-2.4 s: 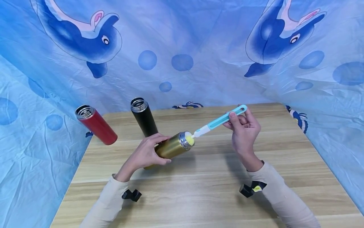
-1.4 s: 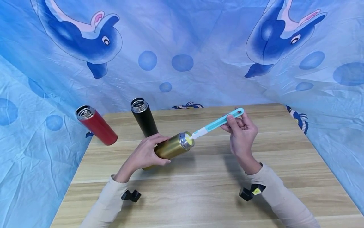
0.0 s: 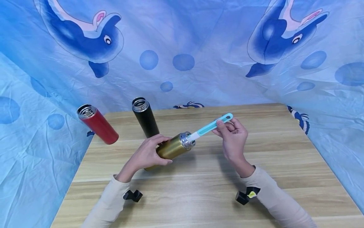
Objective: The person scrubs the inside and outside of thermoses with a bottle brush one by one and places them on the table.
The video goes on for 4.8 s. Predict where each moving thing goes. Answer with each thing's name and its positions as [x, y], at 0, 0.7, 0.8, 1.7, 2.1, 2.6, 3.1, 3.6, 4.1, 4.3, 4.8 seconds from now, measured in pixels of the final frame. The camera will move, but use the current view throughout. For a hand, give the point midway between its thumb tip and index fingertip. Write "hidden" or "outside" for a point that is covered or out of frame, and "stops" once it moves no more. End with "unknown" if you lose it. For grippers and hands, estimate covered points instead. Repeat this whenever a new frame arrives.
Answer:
right hand: [217, 120] [217, 120] [218, 119] [216, 119] [216, 117] [212, 122] [207, 126] [213, 124] [217, 123] [221, 121] [221, 122]

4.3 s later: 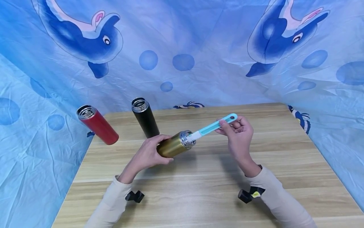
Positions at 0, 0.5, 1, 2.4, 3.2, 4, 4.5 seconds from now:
sponge bottle brush with blue handle: [195, 136] [194, 136] [197, 136] [204, 134] [209, 131] [216, 129] [220, 128]
right hand: [221, 122] [221, 122] [225, 120] [236, 118] [243, 115] [254, 112] [259, 112]

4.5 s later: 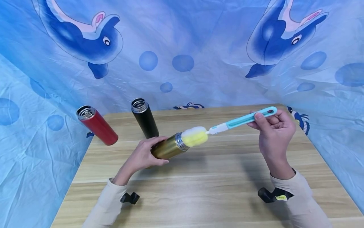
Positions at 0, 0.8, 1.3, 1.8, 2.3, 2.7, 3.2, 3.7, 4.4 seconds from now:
sponge bottle brush with blue handle: [220, 129] [222, 127] [224, 128] [226, 128] [233, 130] [227, 136] [223, 135] [220, 130] [220, 128]
right hand: [258, 113] [260, 113] [260, 115] [262, 116] [273, 117] [264, 121] [259, 120] [258, 118] [258, 117]

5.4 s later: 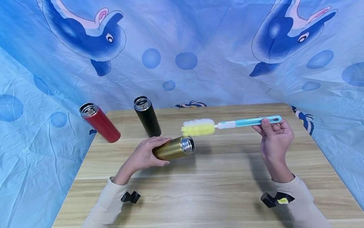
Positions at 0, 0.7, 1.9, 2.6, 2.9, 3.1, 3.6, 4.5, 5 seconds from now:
gold thermos: [168, 151] [167, 149] [166, 147] [172, 152] [174, 153] [175, 152] [177, 154] [183, 153] [182, 151]
sponge bottle brush with blue handle: [227, 125] [228, 128] [230, 135] [238, 129] [239, 126] [240, 123] [240, 125] [226, 118] [225, 118]
left hand: [167, 152] [166, 151] [165, 147] [171, 150] [173, 150] [174, 149] [173, 148] [177, 145] [176, 143]
right hand: [265, 119] [265, 119] [266, 120] [275, 118] [277, 116] [279, 116] [279, 119] [264, 113] [261, 113]

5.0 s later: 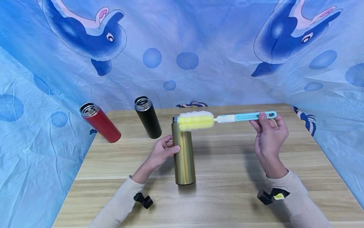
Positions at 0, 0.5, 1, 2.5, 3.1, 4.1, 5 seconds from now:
sponge bottle brush with blue handle: [226, 118] [225, 126] [225, 139] [227, 138] [227, 128] [225, 123] [224, 121]
right hand: [263, 113] [260, 117] [259, 129] [259, 129] [260, 121] [262, 117] [262, 118]

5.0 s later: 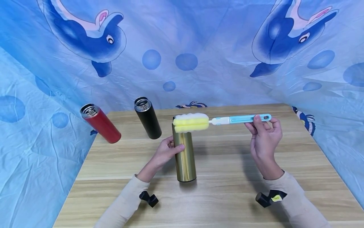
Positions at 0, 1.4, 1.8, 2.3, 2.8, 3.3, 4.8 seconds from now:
sponge bottle brush with blue handle: [221, 121] [224, 118] [221, 124] [221, 132] [223, 143] [223, 154] [226, 134]
left hand: [182, 143] [179, 145] [176, 142] [174, 139] [175, 139] [174, 137] [180, 146]
right hand: [259, 117] [260, 114] [258, 118] [256, 126] [255, 132] [251, 136] [257, 124]

